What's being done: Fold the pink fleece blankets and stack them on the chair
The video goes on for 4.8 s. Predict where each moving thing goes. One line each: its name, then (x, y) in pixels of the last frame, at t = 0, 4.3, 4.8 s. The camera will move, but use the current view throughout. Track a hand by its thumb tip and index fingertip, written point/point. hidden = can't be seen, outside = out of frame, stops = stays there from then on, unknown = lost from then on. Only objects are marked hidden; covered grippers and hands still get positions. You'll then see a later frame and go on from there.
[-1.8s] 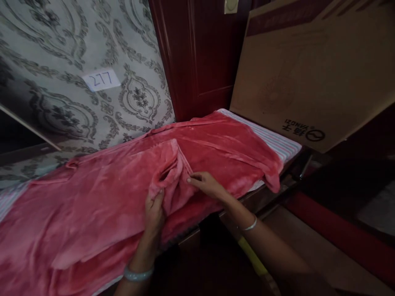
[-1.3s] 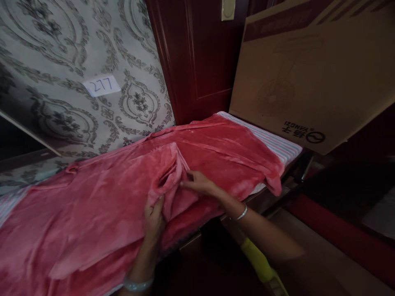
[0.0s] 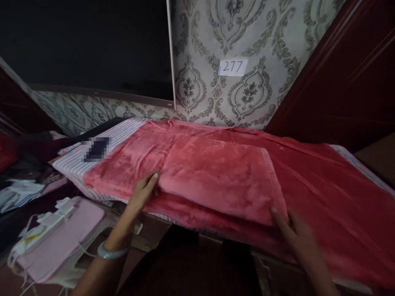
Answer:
left hand: (159, 172)/(163, 173) (184, 132)/(183, 133) (215, 149)/(212, 141)
right hand: (272, 207)/(270, 210) (265, 147)/(262, 143) (228, 149)/(231, 146)

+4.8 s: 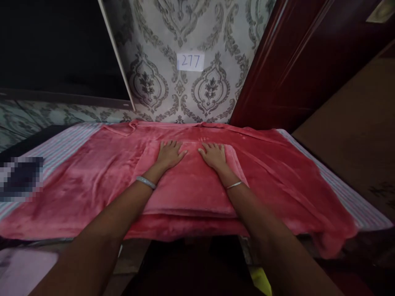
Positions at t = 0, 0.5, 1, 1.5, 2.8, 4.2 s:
left hand: (186, 152)/(182, 144) (182, 149)/(181, 145) (178, 146)/(179, 144) (213, 177)/(213, 160) (196, 154)/(195, 147) (205, 194)/(203, 176)
right hand: (199, 150)/(201, 146) (202, 147)/(202, 148) (203, 147)/(202, 146) (220, 149)/(218, 142) (203, 151)/(203, 151) (208, 179)/(204, 167)

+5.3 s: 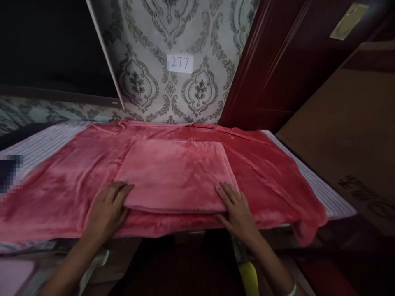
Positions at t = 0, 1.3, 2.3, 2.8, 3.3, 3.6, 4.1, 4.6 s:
folded pink fleece blanket: (177, 173) (184, 184) stops
left hand: (123, 201)/(133, 185) (153, 149)/(144, 153) (158, 141)/(157, 144) (152, 142)/(152, 146) (157, 135)/(156, 135) (201, 142)/(200, 141) (194, 151)/(188, 151) (168, 145)/(166, 149)
right hand: (219, 210)/(216, 187) (223, 150)/(222, 145) (223, 147)/(221, 150) (225, 148)/(224, 151) (221, 136)/(218, 138) (218, 133)/(214, 130) (216, 140)/(212, 141) (215, 140)/(210, 141)

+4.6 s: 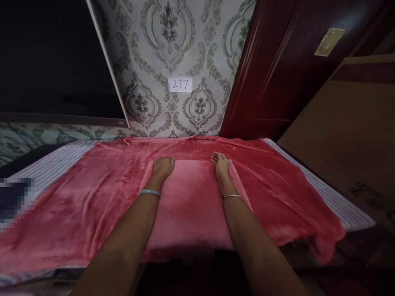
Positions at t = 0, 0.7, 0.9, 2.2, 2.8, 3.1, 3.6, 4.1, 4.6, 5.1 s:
left hand: (173, 159)/(171, 163) (166, 158)/(164, 161) (161, 159)/(163, 162) unknown
right hand: (218, 152)/(213, 153) (213, 158)/(213, 164) (213, 158)/(213, 165) (232, 152)/(222, 151) (231, 153)/(222, 152) (231, 152)/(221, 152) (235, 154)/(223, 153) (234, 155)/(223, 154) (220, 146)/(216, 145) (190, 216)/(188, 196)

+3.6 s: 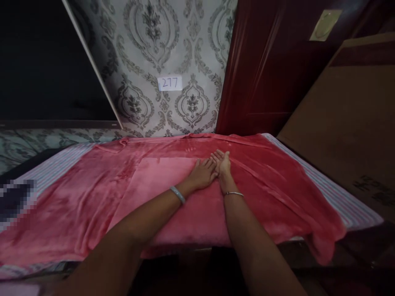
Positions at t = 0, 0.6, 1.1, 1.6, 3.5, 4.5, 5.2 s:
folded pink fleece blanket: (176, 200) (176, 200) (176, 200) (176, 200) (179, 187) (185, 184) (179, 184)
left hand: (218, 174)/(218, 164) (157, 165)/(156, 161) (174, 193)/(174, 176) (169, 204)/(170, 187) (127, 184)/(134, 182) (180, 162)/(177, 153) (155, 163)/(148, 157)
right hand: (228, 151)/(217, 151) (228, 152)/(216, 152) (210, 144)/(208, 142) (178, 215)/(177, 195) (237, 196)/(235, 188) (198, 162)/(201, 156) (198, 161)/(201, 155)

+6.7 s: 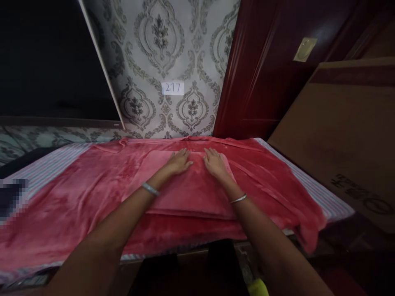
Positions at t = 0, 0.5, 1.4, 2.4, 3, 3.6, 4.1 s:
left hand: (191, 162)/(190, 152) (188, 157)/(187, 153) (206, 163)/(202, 155) (201, 196)/(197, 180) (152, 203)/(149, 185) (142, 209)/(132, 187) (135, 205)/(134, 190)
right hand: (205, 157)/(204, 150) (208, 161)/(209, 156) (212, 161)/(209, 156) (213, 160)/(210, 156) (216, 158)/(213, 154) (227, 218)/(227, 196) (226, 216)/(225, 196)

